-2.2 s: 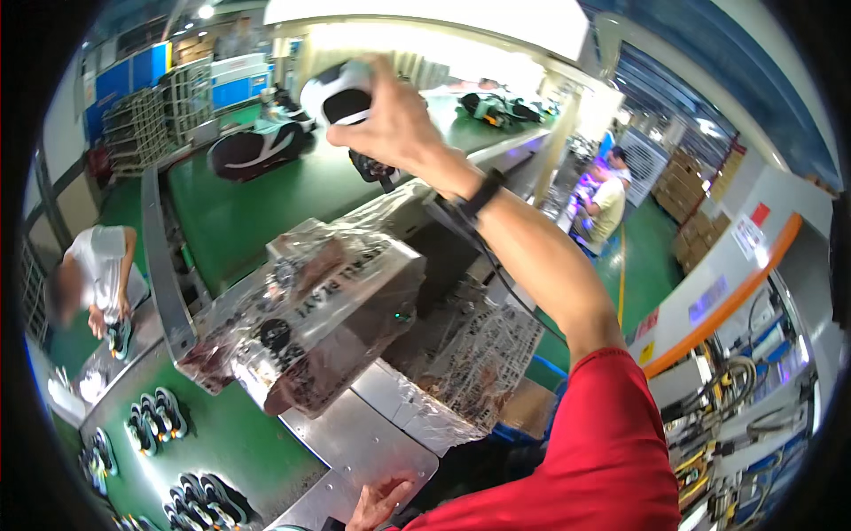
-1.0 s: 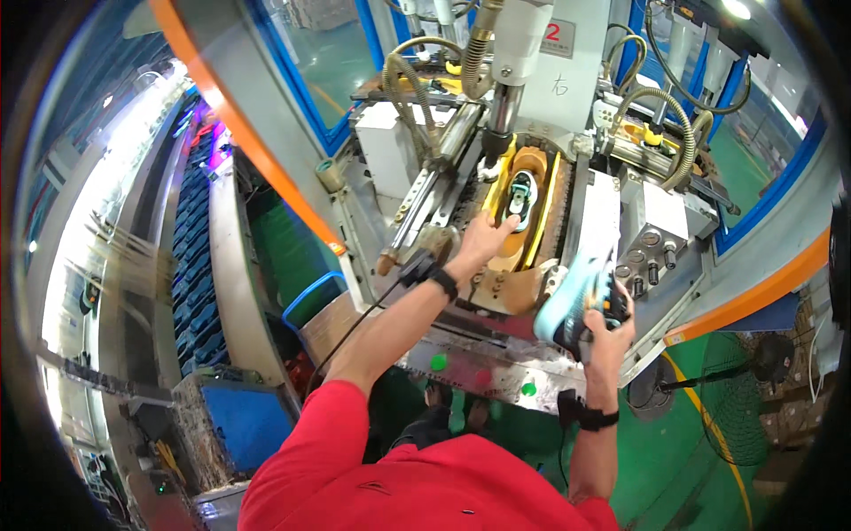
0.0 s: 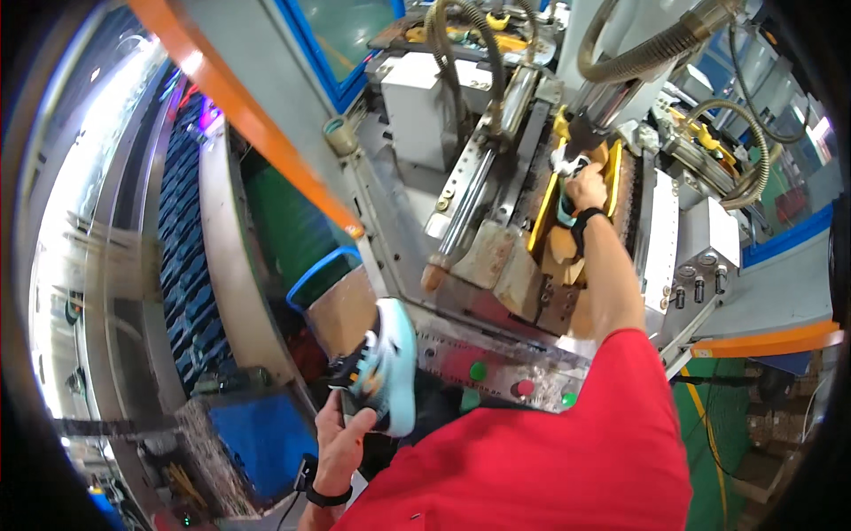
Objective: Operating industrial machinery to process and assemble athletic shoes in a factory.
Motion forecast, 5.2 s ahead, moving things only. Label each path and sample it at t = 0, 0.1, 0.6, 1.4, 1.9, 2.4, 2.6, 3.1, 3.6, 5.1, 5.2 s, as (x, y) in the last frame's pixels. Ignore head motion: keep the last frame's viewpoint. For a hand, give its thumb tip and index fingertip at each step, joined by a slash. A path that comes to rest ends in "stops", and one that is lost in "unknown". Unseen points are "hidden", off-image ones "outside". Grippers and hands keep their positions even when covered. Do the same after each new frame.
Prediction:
black and mint sneaker: (572, 189) (574, 191) (569, 206) hidden hidden hidden hidden hidden hidden hidden hidden
black and mint sneaker: (380, 368) (359, 388) (376, 472) outside outside outside stops
black and mint sneaker: hidden hidden hidden hidden hidden (123, 491) (119, 486) outside (656, 350) (606, 256) (606, 256)
black and mint sneaker: hidden hidden hidden hidden hidden hidden hidden hidden (690, 281) (391, 473) (405, 487)
left hand: (374, 410)/(368, 379) (355, 423)/(351, 399) (383, 487)/(383, 478) (348, 529)/(353, 527) outside (301, 525)/outside (315, 508)/(314, 501) (202, 518)/(232, 494) (634, 326)/(616, 286) (399, 472)/(401, 459) (413, 483)/(416, 472)
right hand: (574, 179)/(593, 171) (573, 180)/(593, 170) (463, 343)/(462, 337) (232, 369)/(225, 364) unknown

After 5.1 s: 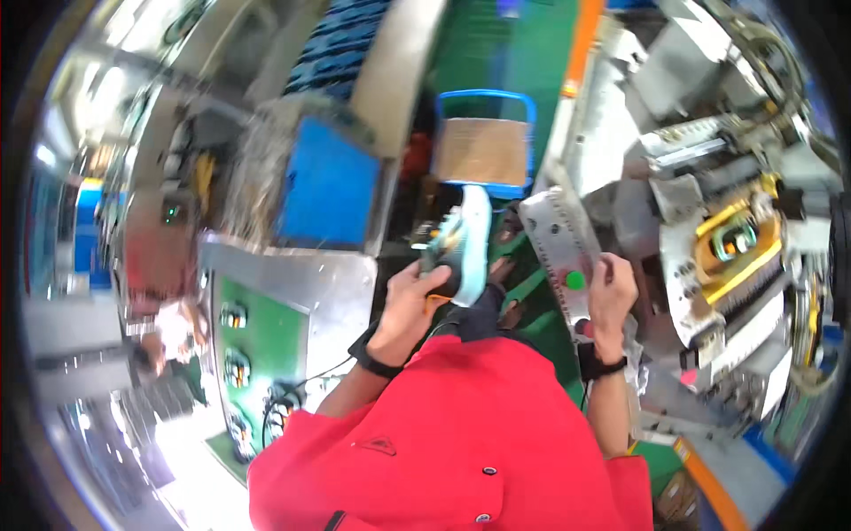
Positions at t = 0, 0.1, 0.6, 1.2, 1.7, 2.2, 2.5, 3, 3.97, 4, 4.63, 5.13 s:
black and mint sneaker: (459, 247) (456, 273) (322, 337) (289, 351) (286, 358) stops
black and mint sneaker: hidden hidden hidden hidden (118, 199) (123, 187) (420, 238) (710, 428) (751, 290) (749, 281) (764, 287) hidden
black and mint sneaker: hidden hidden hidden hidden hidden hidden hidden (768, 373) (709, 274) (693, 252) (467, 324) (310, 339)
left hand: (443, 268)/(451, 261) (441, 291)/(449, 284) (335, 335)/(338, 335) (308, 345)/(303, 358) (306, 354)/(300, 364) (242, 273)/(266, 231) (416, 276)/(450, 223) (744, 370)/(738, 337) (650, 286)/(652, 247) (629, 276)/(631, 237) (457, 338)/(461, 328) (322, 338)/(328, 338)
right hand: (614, 263)/(615, 257) (585, 258)/(588, 249) (547, 161)/(548, 145) (103, 181)/(98, 207) (117, 181)/(111, 182) (133, 225)/(113, 157) (438, 319)/(513, 237) (697, 448)/(713, 446) (766, 283)/(771, 293) (766, 279)/(771, 289) (609, 288)/(613, 278) (501, 105)/(496, 85)

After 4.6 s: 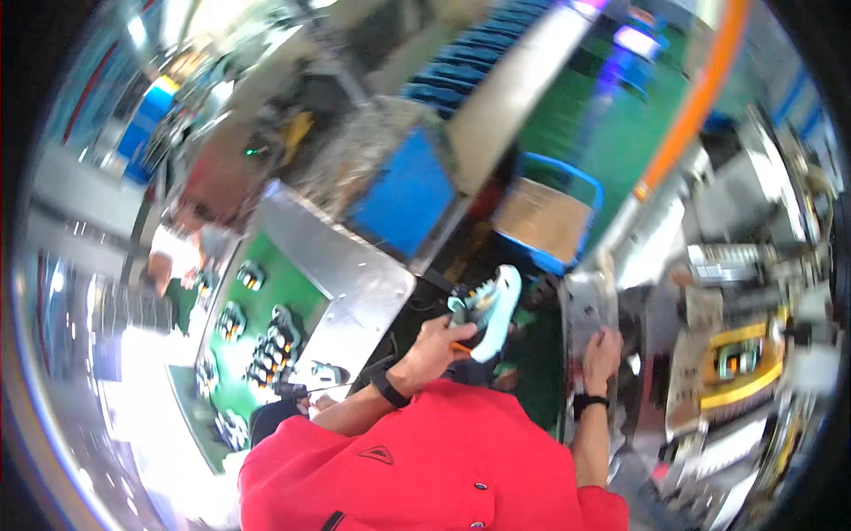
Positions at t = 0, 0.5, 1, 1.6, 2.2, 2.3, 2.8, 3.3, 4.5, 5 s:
black and mint sneaker: (487, 313) (336, 305) (268, 257) hidden hidden hidden hidden hidden (253, 287) (253, 287)
black and mint sneaker: hidden hidden (282, 24) (224, 60) (509, 312) (603, 356) outside outside (757, 419) hidden
black and mint sneaker: hidden hidden hidden hidden hidden hidden (730, 506) (752, 428) (564, 390) (355, 367)
left hand: (473, 327)/(477, 323) (346, 310)/(350, 313) (279, 263)/(276, 269) (337, 272)/(350, 267) (468, 362)/(505, 307) (550, 400)/(588, 364) (700, 510)/(712, 479) (734, 433)/(744, 409) (532, 390)/(540, 378) (369, 364)/(373, 368)
right hand: (602, 336)/(607, 329) (555, 163)/(555, 149) (259, 15)/outside (198, 63)/(191, 41) (444, 422)/(605, 402) (597, 496)/(699, 454) outside outside (623, 390)/(630, 381) (638, 270)/(644, 254)

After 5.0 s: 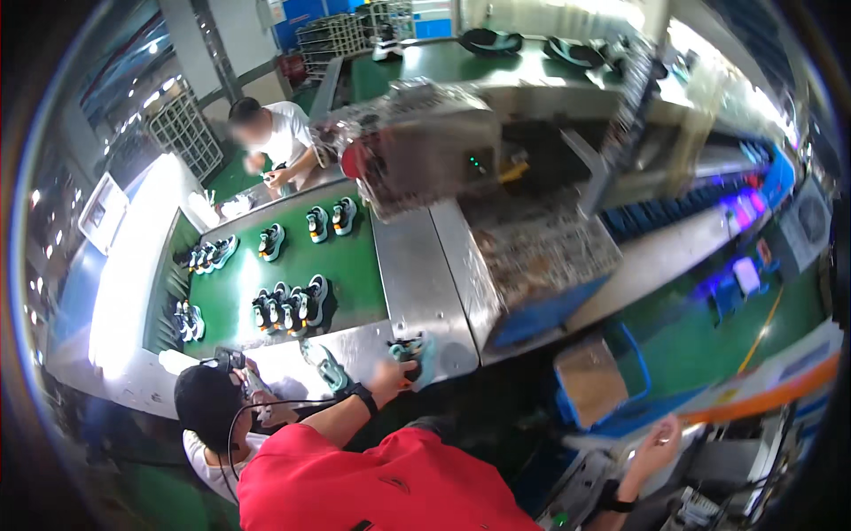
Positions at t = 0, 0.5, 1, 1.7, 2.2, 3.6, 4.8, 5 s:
black and mint sneaker: hidden hidden hidden hidden hidden (647, 480) (335, 297) (341, 291)
black and mint sneaker: (412, 358) (338, 291) (332, 287) hidden hidden hidden (313, 295) (313, 295)
black and mint sneaker: hidden hidden (397, 47) (576, 411) outside outside hidden hidden
left hand: (415, 362)/(413, 367) (354, 307)/(336, 306) (349, 312)/(333, 304) (571, 347)/(586, 428) outside (606, 473)/(610, 460) (347, 312)/(334, 308) (354, 305)/(335, 305)
right hand: (662, 424)/(671, 417) (439, 43)/(445, 28) (392, 48)/(406, 36) (585, 439)/(586, 394) outside unknown

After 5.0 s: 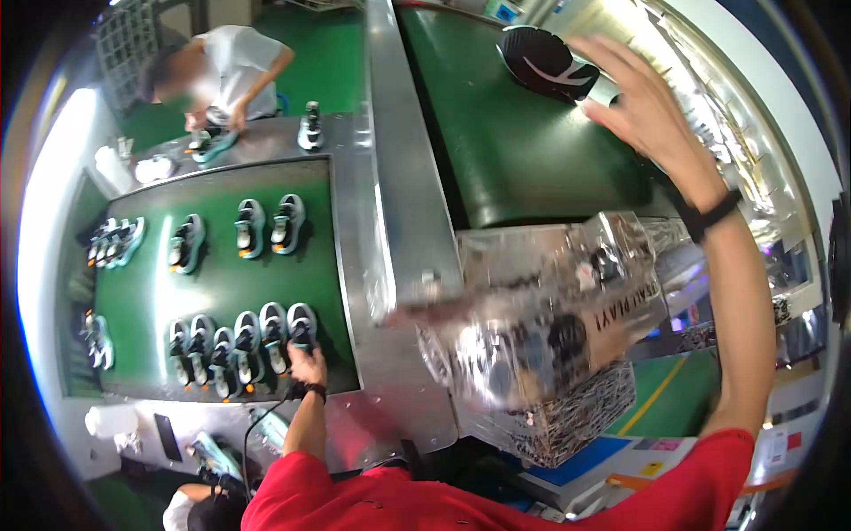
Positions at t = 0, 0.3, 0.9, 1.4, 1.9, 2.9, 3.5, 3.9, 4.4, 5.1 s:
black and mint sneaker: (548, 64) (529, 67) (577, 88) outside outside outside outside outside outside hidden
left hand: (315, 346)/(292, 343) (305, 361)/(283, 355) (327, 375)/(319, 362) (610, 515)/outside outside outside outside outside outside (447, 510)/(444, 504)
right hand: (593, 98)/(589, 45) (531, 61)/(559, 52) (589, 85)/(601, 67) outside/(675, 526) outside outside outside outside unknown

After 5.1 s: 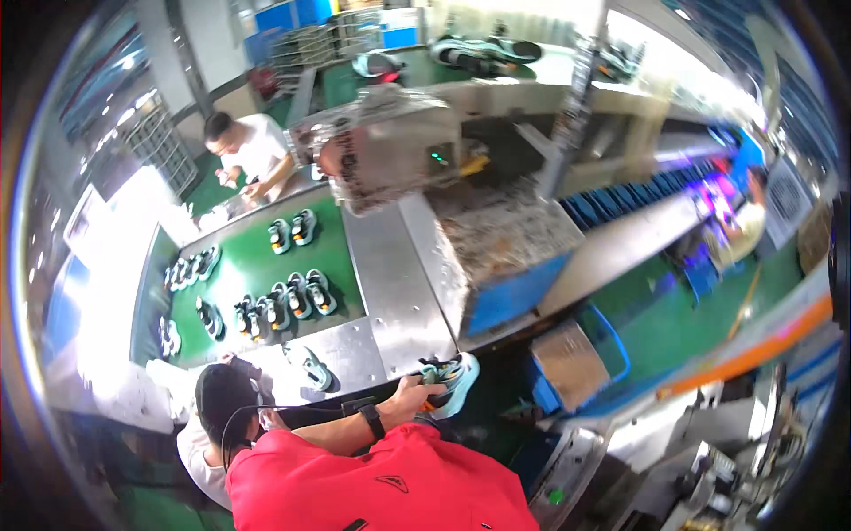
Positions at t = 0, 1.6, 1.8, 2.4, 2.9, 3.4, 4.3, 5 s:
black and mint sneaker: (445, 384) hidden hidden hidden hidden hidden (317, 233) (317, 233)
black and mint sneaker: hidden hidden hidden outside outside (640, 463) (423, 392) (333, 227)
black and mint sneaker: hidden (436, 145) (586, 356) outside hidden outside hidden hidden
left hand: (446, 387)/(446, 385) (460, 219)/(513, 250) (552, 322)/(590, 372) outside outside (613, 462)/(619, 450) (414, 400)/(414, 398) (339, 235)/(328, 234)

